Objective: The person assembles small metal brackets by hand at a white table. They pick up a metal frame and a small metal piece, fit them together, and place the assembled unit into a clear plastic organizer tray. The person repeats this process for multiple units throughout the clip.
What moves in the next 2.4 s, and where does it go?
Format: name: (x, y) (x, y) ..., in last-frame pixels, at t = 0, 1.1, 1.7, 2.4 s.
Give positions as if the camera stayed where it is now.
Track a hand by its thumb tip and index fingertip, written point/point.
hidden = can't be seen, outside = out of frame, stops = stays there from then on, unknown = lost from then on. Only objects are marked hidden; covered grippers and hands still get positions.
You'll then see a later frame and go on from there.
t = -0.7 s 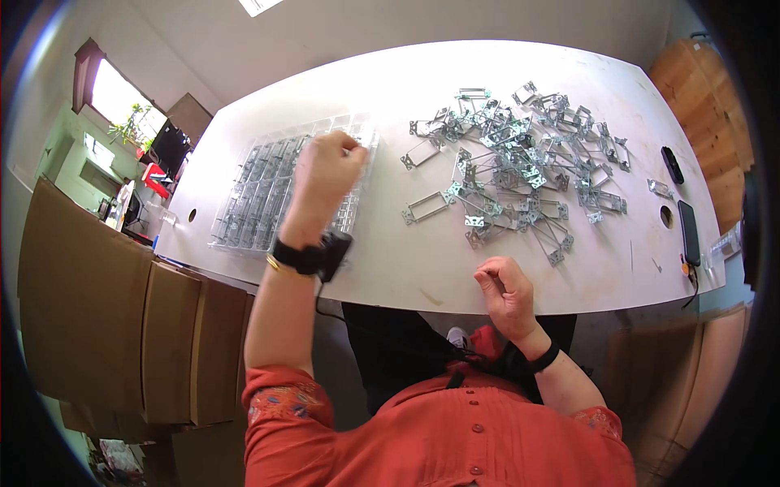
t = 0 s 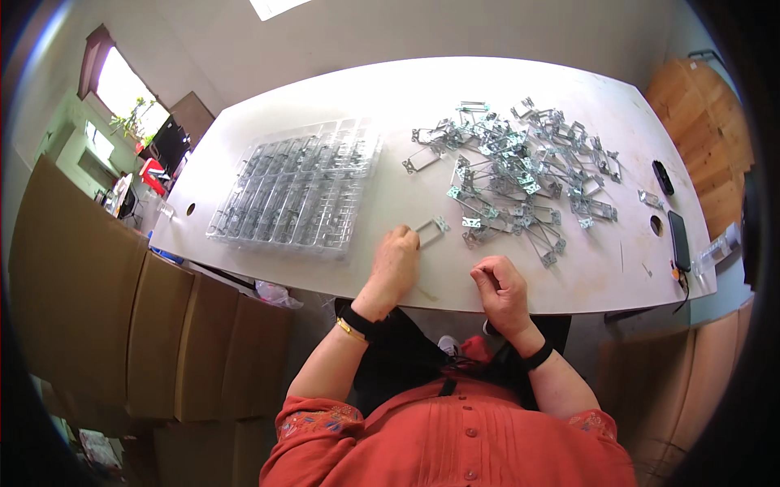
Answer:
rectangular metal frame bracket: (428, 233) (451, 265) (457, 277) (457, 263)
left hand: (416, 249)/(414, 247) (449, 306)/(444, 276) (450, 305)/(453, 289) (439, 262)/(436, 250)

